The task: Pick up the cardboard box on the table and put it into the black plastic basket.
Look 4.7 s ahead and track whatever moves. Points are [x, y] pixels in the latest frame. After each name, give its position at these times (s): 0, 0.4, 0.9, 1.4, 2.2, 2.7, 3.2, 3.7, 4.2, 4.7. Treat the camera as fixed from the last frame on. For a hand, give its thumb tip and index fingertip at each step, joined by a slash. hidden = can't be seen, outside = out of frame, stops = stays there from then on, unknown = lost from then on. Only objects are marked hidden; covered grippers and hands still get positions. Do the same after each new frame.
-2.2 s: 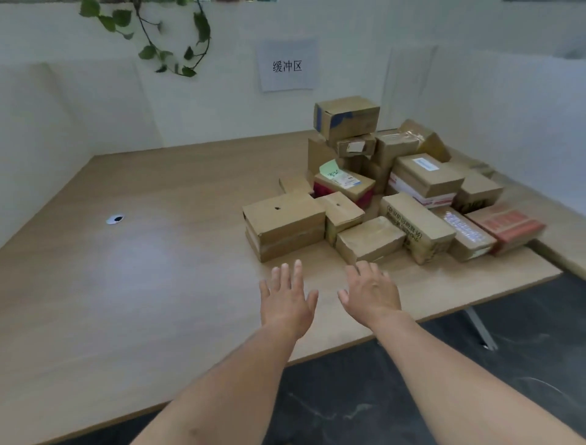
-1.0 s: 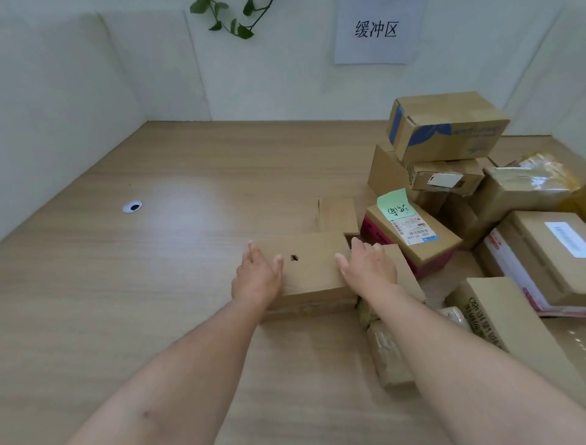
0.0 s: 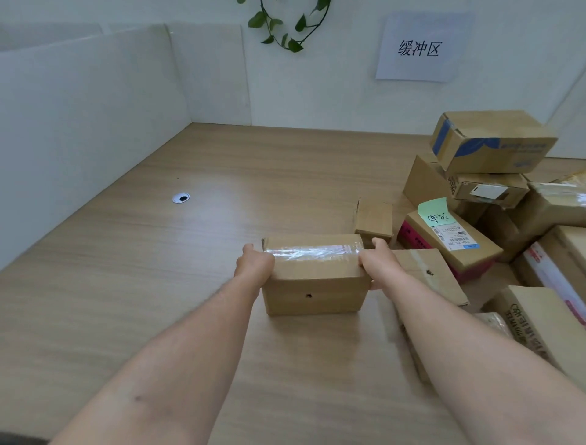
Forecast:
brown cardboard box with a hole and handwritten label: [314, 274] [316, 277] [304, 272] [296, 286] [258, 301] [146, 366] outside hidden hidden outside
left hand: [261, 261]/[251, 245] [271, 244]/[268, 246] [256, 266]/[240, 238] [249, 305]/[244, 264] [215, 372]/[188, 310] outside outside unknown
right hand: [363, 262]/[367, 241] [355, 239]/[379, 233] [348, 255]/[351, 264] [338, 301]/[339, 257] [313, 341]/[301, 277] [219, 391]/[189, 327] outside unknown

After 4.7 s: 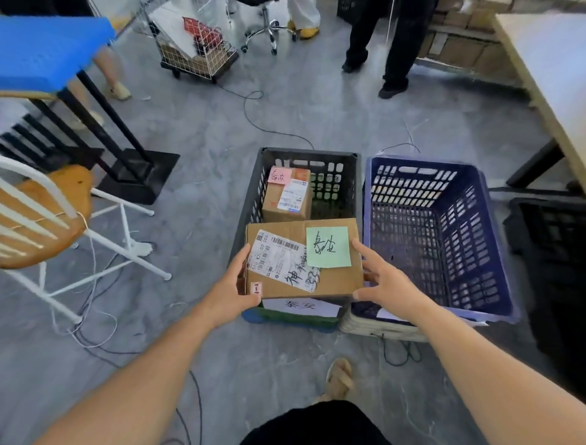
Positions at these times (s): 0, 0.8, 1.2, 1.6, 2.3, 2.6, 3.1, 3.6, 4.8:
brown cardboard box with a hole and handwritten label: [304, 259] [292, 228] [295, 245] [297, 246] [292, 245] [289, 240] [325, 203] [323, 192] [327, 184]
left hand: [259, 299]/[250, 245] [264, 242]/[254, 210] [269, 253]/[264, 233] [274, 259]/[262, 252] [283, 257]/[277, 242] [280, 247]/[272, 235] [307, 213]/[305, 198] [303, 205]/[307, 190] [319, 203]/[323, 180]
right hand: [352, 295]/[353, 238] [319, 234]/[339, 221] [321, 254]/[339, 241] [323, 254]/[331, 227] [315, 266]/[322, 254] [313, 259]/[319, 247] [336, 235]/[357, 212] [336, 220]/[350, 198] [345, 213]/[348, 206]

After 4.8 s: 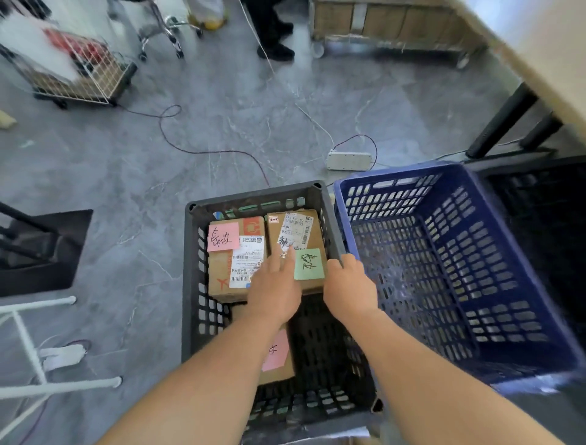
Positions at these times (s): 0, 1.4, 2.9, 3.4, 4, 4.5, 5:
brown cardboard box with a hole and handwritten label: [296, 248] [319, 444] hidden hidden hidden hidden hidden

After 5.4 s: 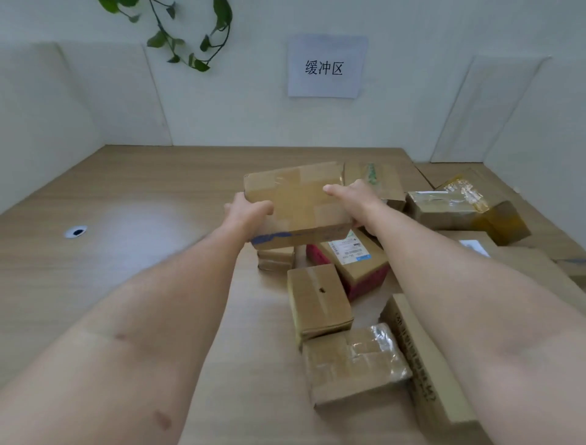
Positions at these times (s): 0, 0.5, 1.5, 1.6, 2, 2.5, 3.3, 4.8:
cardboard box with blue print and blue tape: [298, 205] [206, 303] [173, 375] [175, 366] [166, 371] [164, 388] [157, 394] hidden
left hand: [269, 208]/[252, 199] [122, 279]/[127, 298] [75, 392]/[88, 386] [81, 410]/[85, 378] outside/[66, 378] outside/[56, 409] outside/[92, 400] unknown
right hand: [323, 185]/[344, 190] [215, 252]/[231, 280] [208, 361]/[215, 362] [215, 371]/[215, 364] [207, 401]/[189, 349] [201, 383]/[201, 334] [171, 436]/[167, 363] unknown

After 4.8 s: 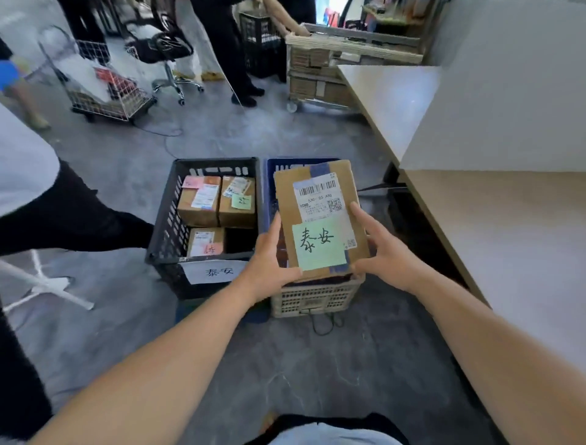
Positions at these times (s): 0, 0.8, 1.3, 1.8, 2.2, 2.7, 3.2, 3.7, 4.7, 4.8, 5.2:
cardboard box with blue print and blue tape: [320, 221] [235, 191] [215, 211] [202, 232] [195, 237] [198, 232] stops
left hand: [305, 269]/[278, 210] [222, 220]/[206, 183] [202, 230]/[195, 195] [184, 248]/[182, 224] [180, 249]/[183, 234] [193, 220]/[195, 209] [261, 201]/[264, 181] [370, 268]/[382, 234] outside outside outside
right hand: [348, 268]/[353, 202] [258, 214]/[253, 173] [233, 229]/[230, 198] [218, 246]/[216, 220] [210, 247]/[207, 227] [218, 218]/[226, 211] [274, 199]/[287, 198] [384, 279]/[412, 277] outside outside outside

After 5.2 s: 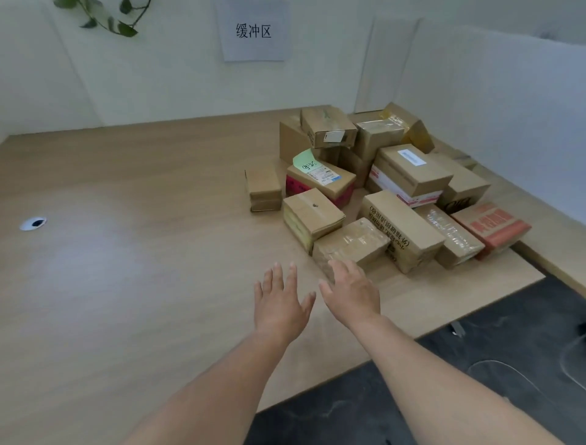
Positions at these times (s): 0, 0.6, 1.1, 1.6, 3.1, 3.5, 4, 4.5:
flat cardboard box with clear tape: [352, 246] [342, 252] [333, 257] [323, 268] [198, 384] outside outside outside
left hand: [310, 287]/[289, 258] [339, 254]/[312, 237] [336, 259]/[322, 254] [304, 239]/[304, 254] outside outside unknown
right hand: [323, 276]/[330, 259] [372, 239]/[377, 229] [366, 237]/[372, 229] [356, 214]/[359, 227] [244, 350]/[217, 339] outside outside outside

